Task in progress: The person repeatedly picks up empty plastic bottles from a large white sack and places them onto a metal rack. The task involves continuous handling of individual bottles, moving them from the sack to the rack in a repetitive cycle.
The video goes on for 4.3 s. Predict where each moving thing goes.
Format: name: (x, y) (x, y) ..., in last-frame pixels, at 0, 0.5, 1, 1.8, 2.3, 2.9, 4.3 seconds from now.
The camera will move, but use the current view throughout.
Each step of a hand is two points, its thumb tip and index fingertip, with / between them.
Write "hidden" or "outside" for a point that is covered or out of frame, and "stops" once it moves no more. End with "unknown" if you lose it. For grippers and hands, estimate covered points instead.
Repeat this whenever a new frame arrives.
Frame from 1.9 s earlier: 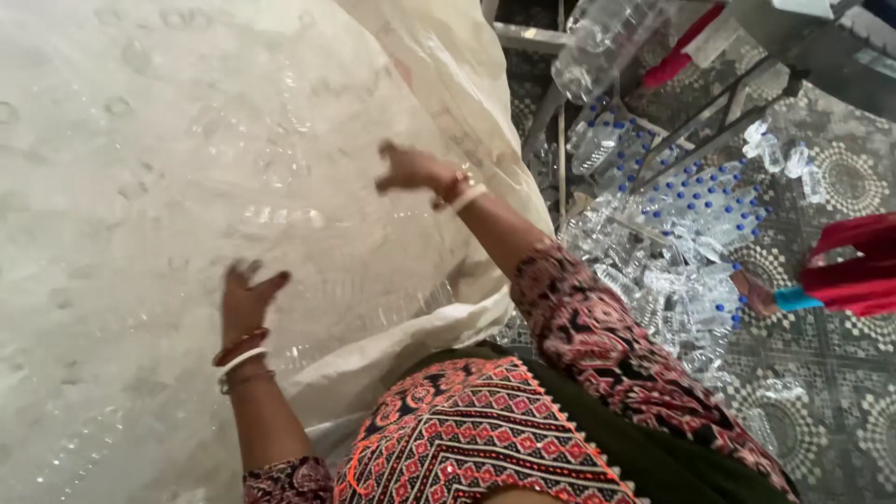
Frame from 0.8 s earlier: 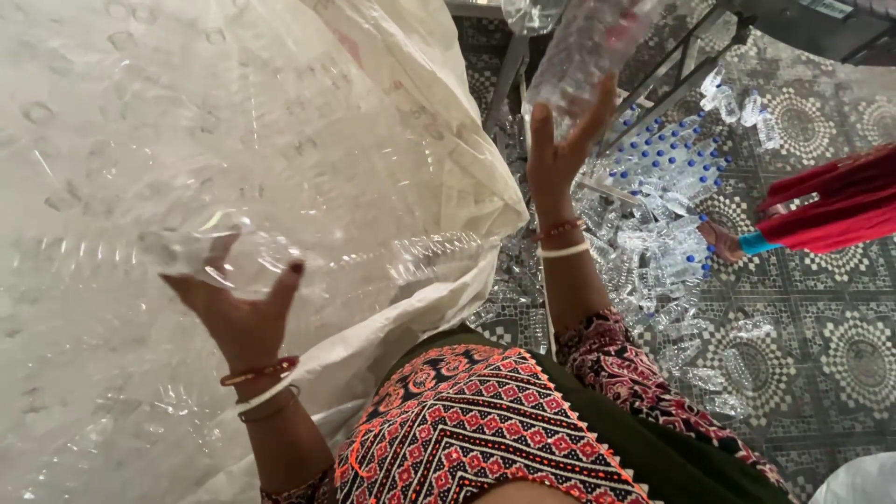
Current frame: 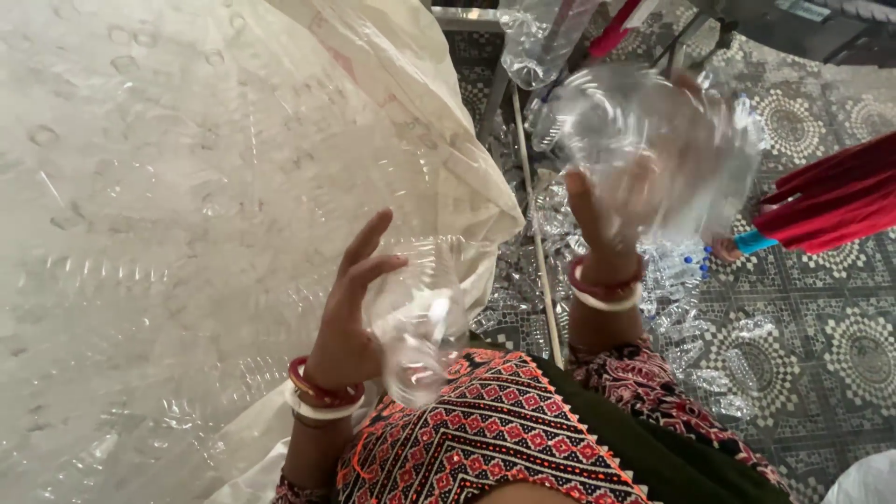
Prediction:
large white sack: (231, 217) (231, 217) (231, 217) (231, 217) (186, 274) (162, 352) (242, 243)
clear plastic bottle: (647, 151) (583, 100) (550, 26) hidden hidden hidden hidden
clear plastic bottle: (417, 322) (435, 268) (475, 160) (480, 56) stops
left hand: (439, 342)/(402, 256) (451, 304)/(434, 212) (494, 229)/(474, 159) (330, 438)/(282, 395) (298, 423)/(284, 427) (326, 397)/(309, 403) (218, 289)/(162, 292)
right hand: (574, 164)/(674, 106) (549, 133)/(507, 142) (530, 243)/(545, 136) (478, 119)/(555, 64) (390, 338)/(381, 330) (418, 307)/(406, 294) (298, 191)/(262, 158)

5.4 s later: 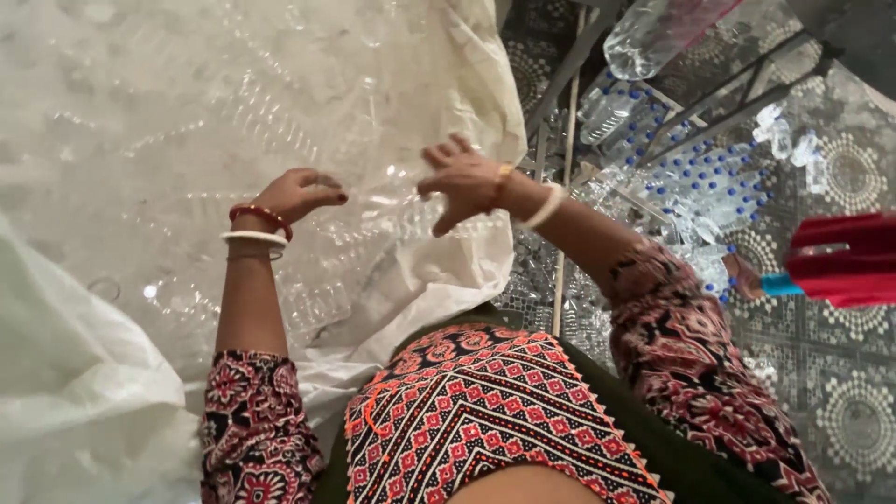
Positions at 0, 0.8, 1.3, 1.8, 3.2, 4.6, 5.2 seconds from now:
clear plastic bottle: hidden (682, 119) (731, 93) hidden hidden hidden hidden
clear plastic bottle: hidden (394, 131) (382, 154) (371, 158) hidden hidden hidden
clear plastic bottle: hidden (430, 173) (413, 209) (405, 223) (460, 171) hidden hidden
left hand: (343, 200)/(340, 195) (414, 238)/(409, 191) (409, 264)/(406, 213) (413, 266)/(414, 214) (475, 249)/(478, 220) (213, 190)/(122, 215) (304, 187)/(269, 166)
right hand: (438, 240)/(425, 201) (675, 173)/(737, 90) (716, 109)/(789, 47) unknown

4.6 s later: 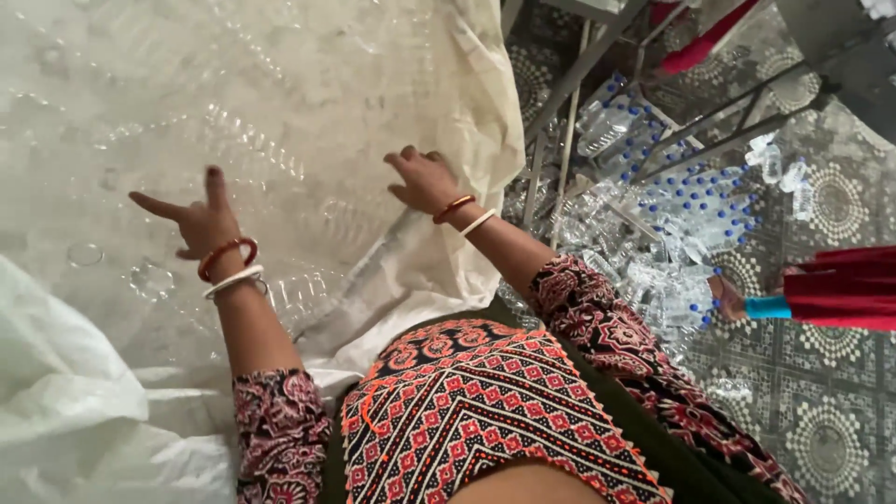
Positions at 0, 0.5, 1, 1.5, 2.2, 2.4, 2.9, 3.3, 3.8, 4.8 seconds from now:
clear plastic bottle: hidden outside (424, 82) (690, 111) hidden hidden hidden hidden hidden hidden
clear plastic bottle: hidden hidden (245, 123) (334, 86) (508, 159) (725, 139) (680, 56) (683, 53) hidden hidden
clear plastic bottle: hidden hidden (304, 142) (396, 145) (428, 208) (476, 202) (471, 174) (509, 146) (652, 85) outside
left hand: (231, 180)/(136, 196) (324, 185)/(291, 161) (326, 161)/(292, 145) (413, 195)/(381, 135) (414, 189)/(463, 181) (443, 226)/(494, 228) (453, 227)/(479, 204) (486, 229)/(480, 166) (298, 190)/(254, 166) (297, 239)/(260, 229)
right hand: (393, 196)/(387, 164) (359, 13)/outside (416, 128)/(456, 58) (653, 123)/(743, 117) (489, 217)/(522, 152) (727, 157)/(768, 124) (687, 35)/(755, 22) (517, 220)/(540, 161) (652, 55)/(745, 41) (416, 124)/(393, 83)

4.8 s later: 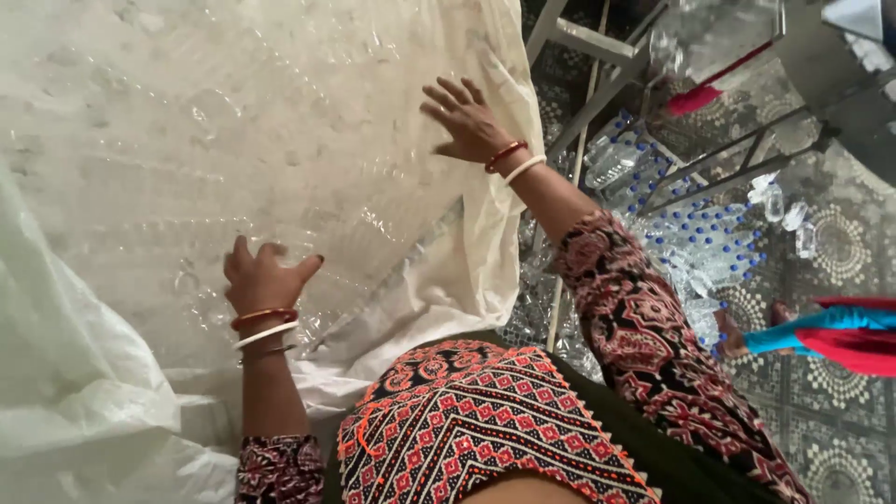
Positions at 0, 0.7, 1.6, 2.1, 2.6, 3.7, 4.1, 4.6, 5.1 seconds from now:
clear plastic bottle: hidden (425, 190) (564, 143) (690, 101) hidden hidden hidden hidden hidden
clear plastic bottle: hidden (350, 241) (520, 182) (763, 182) hidden hidden hidden hidden hidden
clear plastic bottle: hidden hidden (579, 351) (580, 342) (533, 239) hidden (663, 20) stops
left hand: (323, 262)/(287, 251) (364, 267)/(346, 253) (553, 382)/(568, 315) (544, 383)/(563, 309) (531, 307)/(555, 273) (90, 230)/(67, 272) (222, 249)/(147, 233) (193, 260)/(143, 264) (264, 279)/(224, 238)
right hand: (442, 151)/(421, 112) (422, 221)/(437, 175) unknown

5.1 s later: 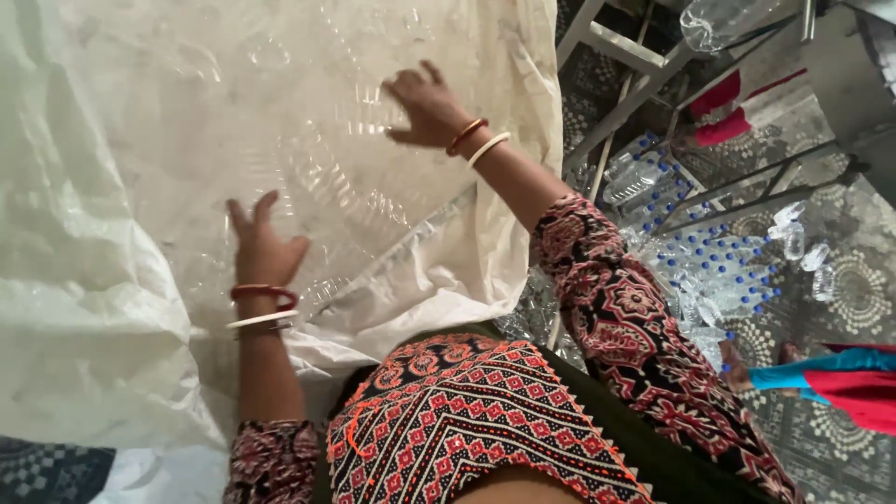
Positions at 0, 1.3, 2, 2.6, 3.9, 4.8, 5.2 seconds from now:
clear plastic bottle: hidden (400, 185) (361, 223) (359, 217) (818, 221) hidden hidden
clear plastic bottle: hidden hidden (334, 146) (321, 173) (723, 184) (512, 153) (493, 157)
clear plastic bottle: hidden hidden (264, 92) (248, 136) (753, 260) (444, 163) (473, 199)
clear plastic bottle: hidden hidden hidden hidden hidden (472, 211) (724, 169)
left hand: (305, 235)/(275, 190) (380, 137)/(379, 121) (333, 203)/(300, 148) (315, 229)/(284, 173) (660, 285)/(722, 207) (451, 186)/(479, 118) (469, 247)/(473, 148)
right hand: (390, 135)/(386, 85) (404, 188)/(389, 204) (371, 230)/(368, 236) (368, 220)/(360, 211) (779, 228)/(772, 199) (473, 223)/(470, 200) (785, 180)/(886, 168)

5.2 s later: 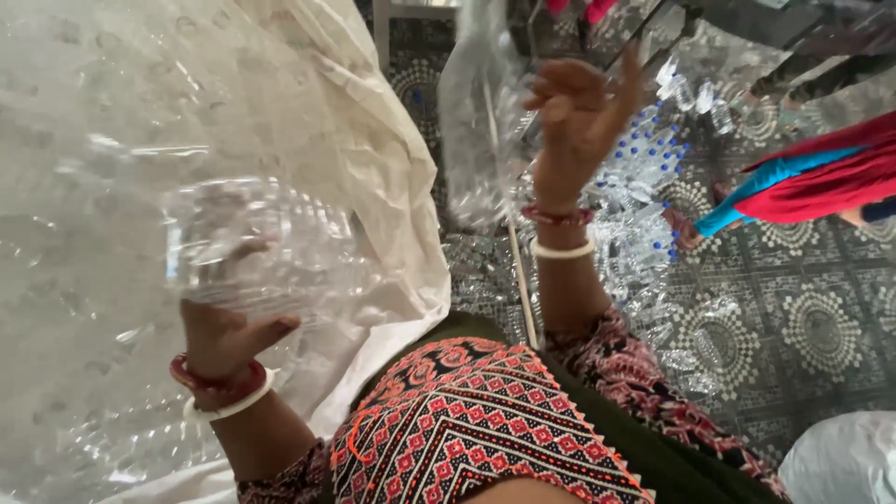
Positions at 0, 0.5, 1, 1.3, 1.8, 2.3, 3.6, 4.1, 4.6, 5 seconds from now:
clear plastic bottle: (259, 231) (240, 212) (222, 175) (166, 153) (265, 187) (368, 178) hidden hidden hidden hidden
clear plastic bottle: (266, 280) (283, 268) (221, 305) (144, 262) (273, 349) hidden hidden hidden hidden hidden
clear plastic bottle: hidden (353, 285) (602, 61) (511, 25) (508, 34) hidden hidden hidden hidden hidden
clear plastic bottle: hidden hidden hidden hidden hidden hidden hidden (263, 184) (356, 172) (543, 88)
clear plastic bottle: hidden hidden hidden hidden hidden hidden (275, 367) (229, 332) (375, 258) (386, 252)
left hand: (292, 326)/(232, 235) (306, 298)/(265, 231) (274, 311)/(225, 233) (174, 294)/(141, 230) (265, 226)/(265, 205) (340, 229)/(366, 202) (310, 330)/(283, 313) (239, 380)/(185, 346) (380, 309)/(365, 235) (394, 310)/(377, 236)
right hand: (535, 95)/(603, 41) (372, 310)/(360, 256) (534, 112)/(623, 72) (490, 53)/outside (313, 225)/(293, 182) (393, 252)/(382, 177) (326, 248)/(291, 225) (293, 209)/(274, 203) (369, 211)/(375, 159) (505, 117)/(605, 58)

